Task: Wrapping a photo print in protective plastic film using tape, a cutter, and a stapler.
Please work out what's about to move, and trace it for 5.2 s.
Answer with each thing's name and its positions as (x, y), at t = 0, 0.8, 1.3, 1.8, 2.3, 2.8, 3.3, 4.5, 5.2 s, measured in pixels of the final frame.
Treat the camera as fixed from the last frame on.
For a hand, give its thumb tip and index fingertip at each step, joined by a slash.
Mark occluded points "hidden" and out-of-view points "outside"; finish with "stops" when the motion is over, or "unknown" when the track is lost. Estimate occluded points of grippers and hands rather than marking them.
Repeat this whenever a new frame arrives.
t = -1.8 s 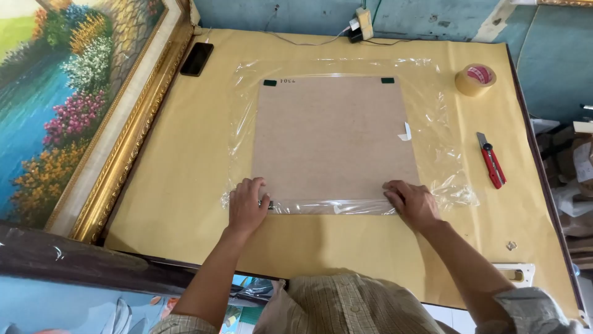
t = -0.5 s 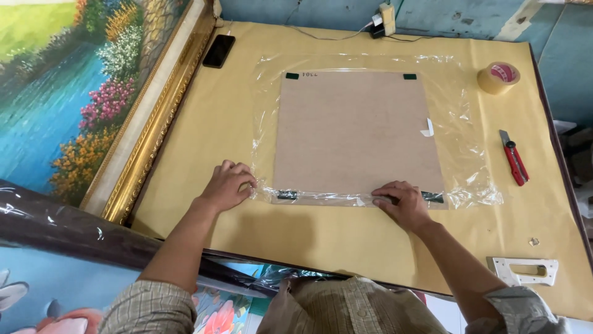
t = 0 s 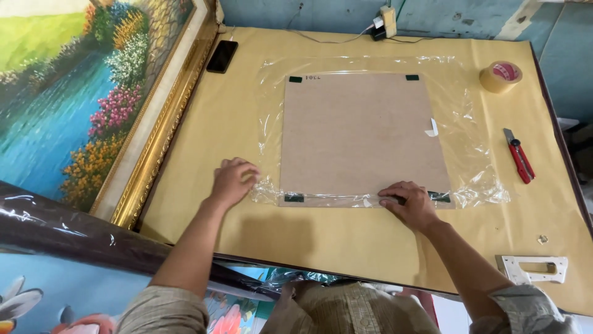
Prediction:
silver staple gun: (531, 270) (531, 270) (531, 270) (531, 270) (531, 270) (531, 270) (531, 270) (435, 202) (400, 186)
left hand: (256, 178)/(259, 175) (304, 189)/(308, 179) (320, 192)/(318, 193) (312, 183)/(302, 181) (306, 191)/(299, 195) (326, 184)/(331, 171) (382, 230)/(376, 195) (386, 228)/(378, 195) (389, 226)/(380, 195)
right hand: (383, 203)/(381, 195) (387, 203)/(386, 191) (395, 199)/(396, 196) (404, 191)/(400, 188) (397, 197)/(399, 197) (394, 195)/(398, 183) (386, 203)/(380, 195) (434, 217)/(438, 207) (392, 199)/(407, 199)

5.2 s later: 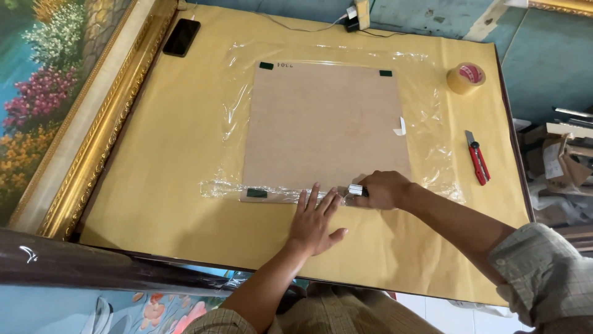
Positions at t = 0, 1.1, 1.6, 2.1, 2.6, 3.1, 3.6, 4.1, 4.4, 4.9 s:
silver staple gun: (358, 190) (389, 243) (397, 248) stops
red utility cutter: (477, 159) (477, 159) (477, 159) (477, 159) (477, 159) (471, 159) (365, 189) (362, 204) stops
left hand: (346, 230)/(339, 197) (334, 198)/(344, 193) (311, 208)/(325, 180) (321, 208)/(331, 180) (344, 213)/(345, 195) (342, 193)/(342, 189) (336, 213)/(340, 196) stops
right hand: (349, 204)/(365, 202) (379, 252)/(383, 231) (402, 177)/(414, 175) (409, 172)/(408, 182) (374, 176)/(367, 177) (464, 169)/(477, 169) (371, 178)/(358, 192) (364, 201)/(369, 211) (360, 198)/(365, 207) (360, 200)/(363, 207)

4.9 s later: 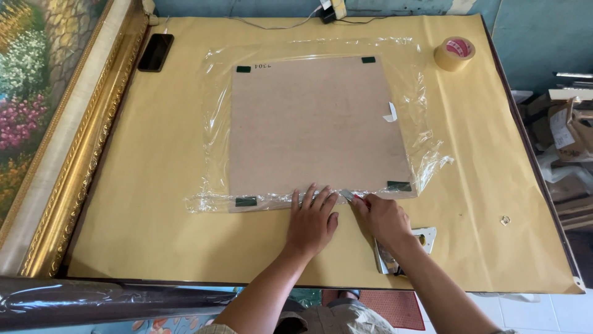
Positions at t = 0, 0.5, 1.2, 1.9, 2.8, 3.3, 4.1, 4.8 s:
red utility cutter: (361, 201) (360, 201) (358, 206) (359, 205) (364, 204) (423, 188) (431, 207) (431, 207)
white tool bag with straps: hidden hidden hidden hidden hidden hidden outside (531, 278)
left hand: (336, 214)/(336, 196) (336, 215)/(337, 196) (337, 215)/(335, 198) (338, 216)/(334, 199) (339, 217)/(335, 195) (334, 217)/(339, 193) outside (497, 322)/(489, 316)
right hand: (359, 200)/(364, 207) (356, 201)/(365, 209) (357, 196)/(364, 215) (360, 192)/(361, 216) (359, 199)/(364, 205) (419, 195)/(424, 182) (564, 298)/(555, 293) (497, 288)/(498, 292)

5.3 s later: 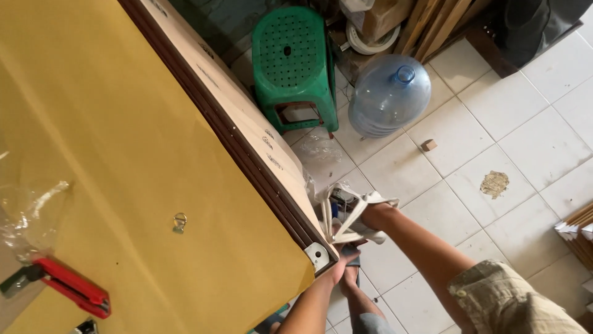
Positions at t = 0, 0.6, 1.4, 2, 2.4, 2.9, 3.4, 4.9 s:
screwdriver with red and dark handle: hidden hidden hidden (398, 218) (407, 239) outside outside outside
white tool bag with straps: (352, 215) (369, 216) (356, 203) (351, 236) (351, 236) hidden hidden hidden
left hand: (358, 249)/(340, 223) (372, 267)/(337, 229) (344, 216)/(345, 221) (355, 243)/(360, 246) (384, 231)/(385, 231) unknown
right hand: (362, 225)/(364, 224) (367, 202)/(370, 209) (370, 205)/(362, 189) (394, 219)/(390, 214) (380, 227)/(398, 244) (120, 290)/(130, 310) outside outside

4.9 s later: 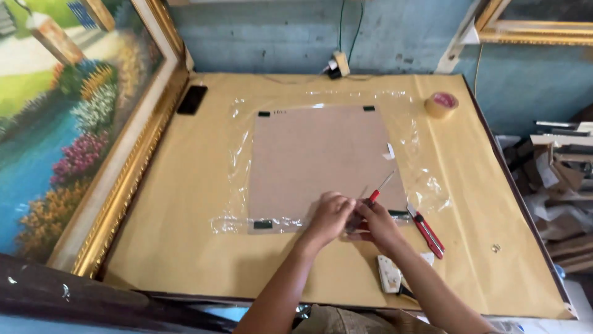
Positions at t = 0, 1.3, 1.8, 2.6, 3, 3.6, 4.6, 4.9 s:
screwdriver with red and dark handle: (370, 200) (370, 237) (371, 239) (373, 243) (375, 254) stops
left hand: (352, 197)/(352, 202) (341, 231)/(342, 225) (342, 233)/(343, 228) (338, 232)/(338, 216) (337, 231)/(342, 222) (336, 232)/(342, 224) (336, 233)/(339, 215) (341, 233)/(340, 218)
right hand: (358, 204)/(356, 202) (372, 237)/(367, 235) (371, 234)/(368, 246) (374, 240)/(370, 239) (354, 218)/(346, 216) (350, 221)/(347, 218) (424, 226)/(434, 209) (423, 240)/(429, 217)

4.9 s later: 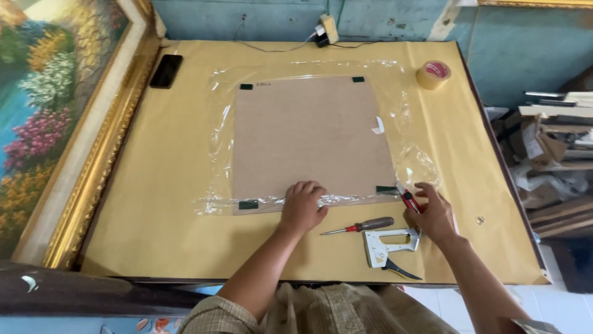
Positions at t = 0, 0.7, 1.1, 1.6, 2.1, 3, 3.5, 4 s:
photo print with brown backing board: (310, 140) (312, 144) (312, 143) (313, 145) (311, 142) (320, 105) (317, 69) (317, 65)
clear plastic film sheet: (314, 135) (317, 139) (316, 138) (317, 140) (315, 138) (320, 105) (325, 69) (326, 64)
red utility cutter: (410, 201) (479, 224) (479, 224) (479, 224) (479, 224) hidden hidden hidden
left hand: (326, 208)/(324, 193) (319, 212)/(326, 186) (310, 213)/(327, 186) (312, 210)/(331, 192) (306, 213)/(339, 184) (314, 143)/(329, 111) outside outside
right hand: (408, 212)/(414, 190) (368, 204)/(362, 178) (372, 188)/(374, 165) (386, 164)/(402, 158) (363, 188)/(372, 172) (370, 131)/(366, 110) outside outside

